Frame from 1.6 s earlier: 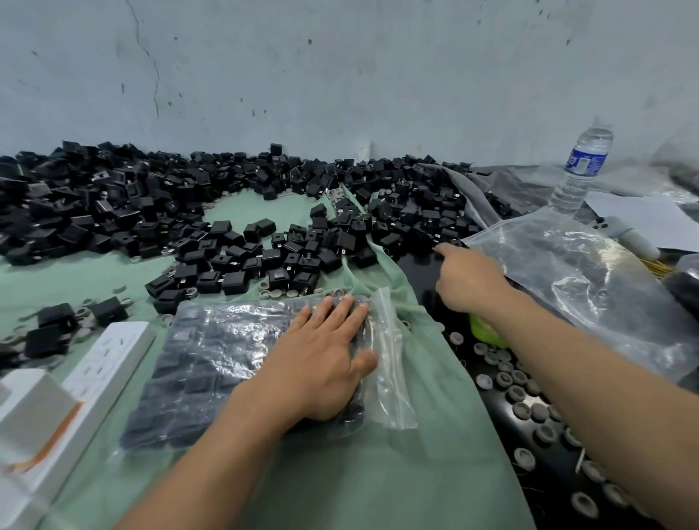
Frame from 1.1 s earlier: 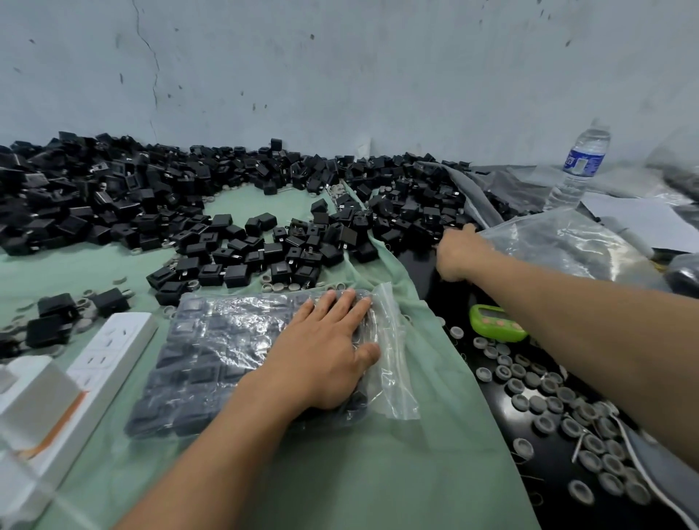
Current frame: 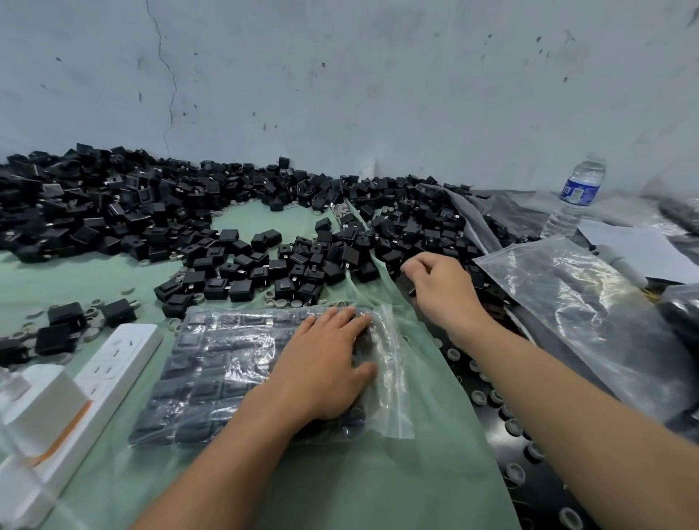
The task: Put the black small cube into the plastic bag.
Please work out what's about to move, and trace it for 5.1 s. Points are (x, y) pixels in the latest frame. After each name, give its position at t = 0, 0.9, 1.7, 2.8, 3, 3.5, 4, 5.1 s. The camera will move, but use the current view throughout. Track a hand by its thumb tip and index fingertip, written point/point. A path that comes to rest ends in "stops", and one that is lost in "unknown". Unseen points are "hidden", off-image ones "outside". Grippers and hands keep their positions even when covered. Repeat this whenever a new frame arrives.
small black cube: (406, 284) (391, 356) hidden hidden hidden hidden hidden hidden
small black cube: hidden hidden hidden hidden hidden (422, 328) (394, 351) (342, 364)
left hand: (378, 353)/(375, 307) (360, 319)/(355, 350) (387, 359)/(379, 309) (383, 365)/(374, 315) (384, 364)/(376, 313) (412, 374)/(371, 381) (367, 362)/(366, 383) (366, 403)/(360, 331)
right hand: (411, 266)/(403, 281) (386, 355)/(372, 344) (435, 320)/(407, 324) (479, 300)/(478, 306) (481, 301)/(482, 309) (405, 307)/(413, 323) (385, 367)/(378, 337) (377, 388)/(376, 372)

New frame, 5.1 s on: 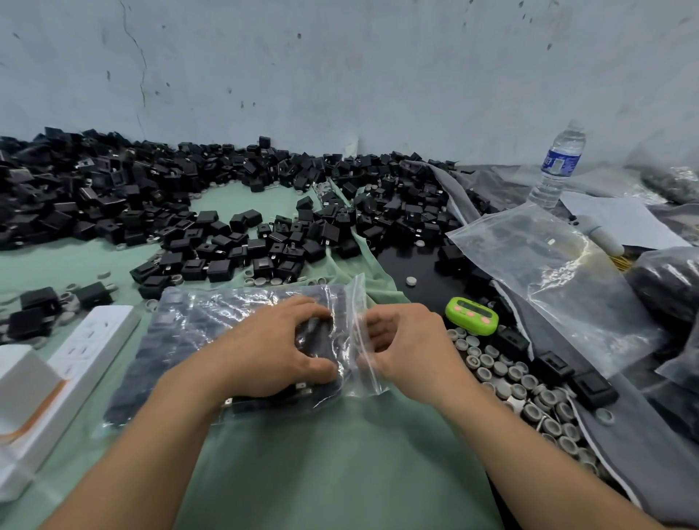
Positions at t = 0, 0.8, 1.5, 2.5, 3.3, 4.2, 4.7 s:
green digital timer: (472, 316) (472, 316) (472, 316) (472, 316) (472, 316) (447, 307) (439, 330)
small black cube: hidden hidden (363, 281) (364, 338) hidden hidden hidden
left hand: (342, 371)/(337, 305) (356, 365)/(332, 290) (370, 343)/(349, 296) (346, 321)/(341, 297) (359, 336)/(353, 311) (355, 339)/(355, 317) (353, 317)/(343, 308)
right hand: (353, 358)/(351, 342) (378, 267)/(358, 258) (369, 291)/(356, 273) (367, 346)/(354, 325) (371, 346)/(368, 331) (454, 328)/(441, 287) (440, 370)/(435, 314)

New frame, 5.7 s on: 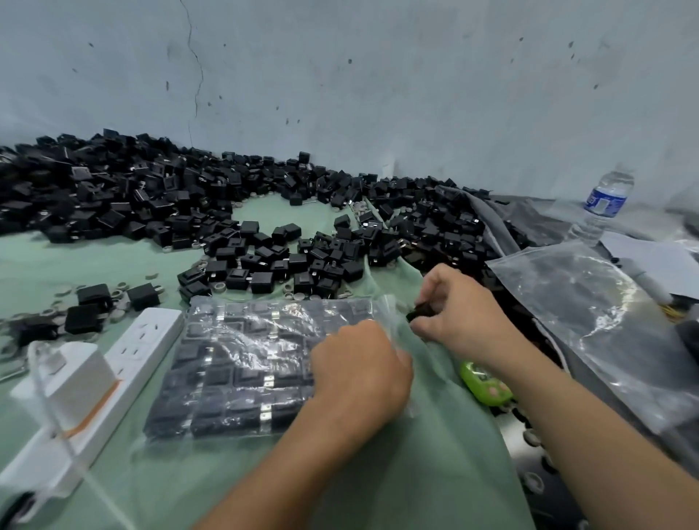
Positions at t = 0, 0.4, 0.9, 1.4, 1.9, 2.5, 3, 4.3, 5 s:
small black cube: (422, 315) (385, 317) (333, 320) (319, 320) (331, 320) (314, 317) hidden hidden hidden
small black cube: hidden hidden hidden hidden hidden hidden hidden (352, 266) (419, 337)
left hand: (400, 342)/(376, 360) (406, 318)/(392, 341) (260, 266)/(270, 291) (314, 322)/(322, 299) (333, 320)/(334, 293) (296, 330)/(328, 289) (282, 302)/(302, 278) (321, 315)/(319, 290) (411, 341)/(375, 356)
right hand: (411, 327)/(420, 300) (389, 351)/(376, 343) (370, 346)/(340, 317) (370, 352)/(337, 312) (372, 342)/(341, 317) (358, 340)/(332, 308) (356, 327)/(331, 307) (368, 262)/(346, 254) (414, 350)/(427, 338)

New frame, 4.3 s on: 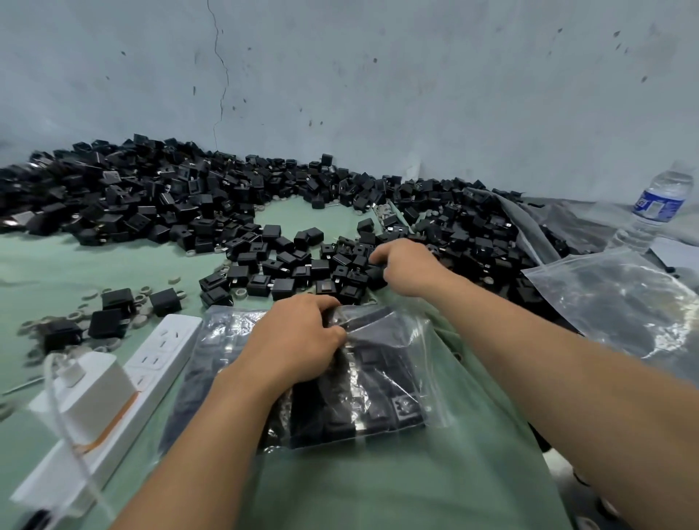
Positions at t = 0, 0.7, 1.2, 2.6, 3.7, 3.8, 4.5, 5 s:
small black cube: (376, 273) (449, 354) hidden hidden hidden hidden hidden hidden
left hand: (343, 326)/(342, 299) (442, 358)/(402, 373) (429, 335)/(419, 362) (431, 349)/(407, 380) (313, 316)/(316, 301) (319, 316)/(323, 298) (314, 321)/(327, 302) (314, 322)/(328, 301)
right hand: (393, 269)/(370, 260) (444, 367)/(459, 354) (402, 341)/(397, 343) (421, 369)/(399, 356) (336, 338)/(339, 326) (336, 331)/(339, 325) (433, 351)/(430, 356) (367, 351)/(352, 320)

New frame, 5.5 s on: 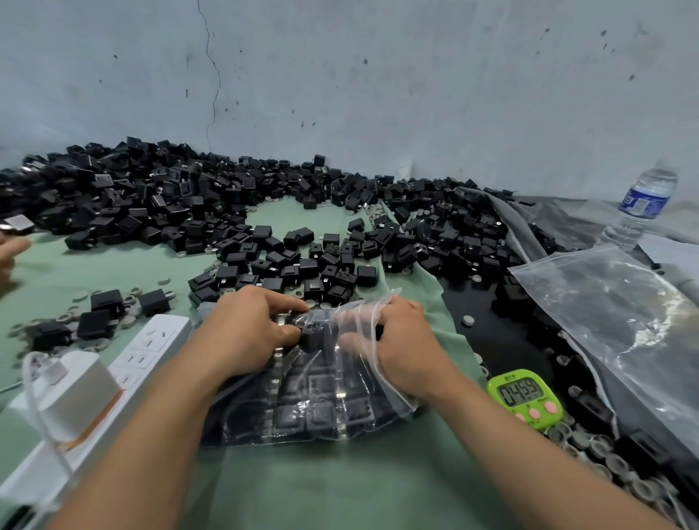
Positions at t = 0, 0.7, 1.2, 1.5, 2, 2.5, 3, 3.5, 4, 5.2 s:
small black cube: (367, 275) (367, 275) (367, 275) (367, 275) (367, 275) (367, 275) (376, 250) (437, 345) hidden hidden
left hand: (302, 324)/(314, 301) (299, 324)/(310, 301) (299, 321)/(312, 293) (303, 322)/(315, 300) (304, 317)/(323, 287) (340, 316)/(335, 309) (326, 320)/(326, 301) (435, 361)/(384, 366) (415, 348)/(383, 371) (232, 303)/(257, 272)
right hand: (332, 335)/(332, 328) (345, 338)/(342, 330) (355, 341)/(350, 343) (354, 338)/(337, 345) (336, 326)/(322, 316) (429, 297)/(398, 289) (368, 260)/(369, 250) (434, 366)/(438, 338) (396, 359)/(386, 349) (370, 362)/(336, 341)

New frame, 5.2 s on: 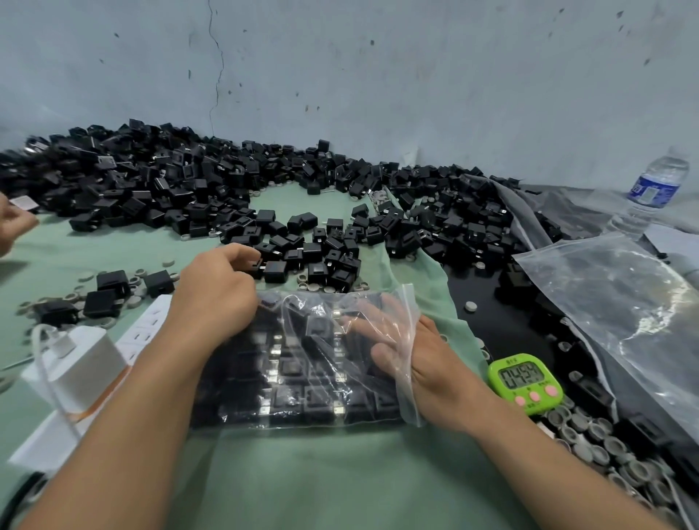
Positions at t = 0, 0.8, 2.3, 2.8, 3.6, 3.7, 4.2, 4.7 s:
small black cube: hidden hidden (358, 264) (358, 264) (358, 264) (358, 264) (352, 263) (461, 319)
left hand: (236, 284)/(261, 254) (341, 318)/(330, 279) (413, 330)/(401, 355) (263, 263)/(264, 288) (286, 279)/(305, 263) (338, 301)/(332, 270) (352, 321)/(332, 279) (397, 304)/(387, 318)
right hand: (373, 344)/(339, 323) (347, 264)/(327, 269) (386, 336)/(362, 333) (371, 347)/(349, 313) (432, 317)/(408, 301) (441, 294)/(414, 283) (361, 266)/(353, 256) (466, 311)/(438, 311)

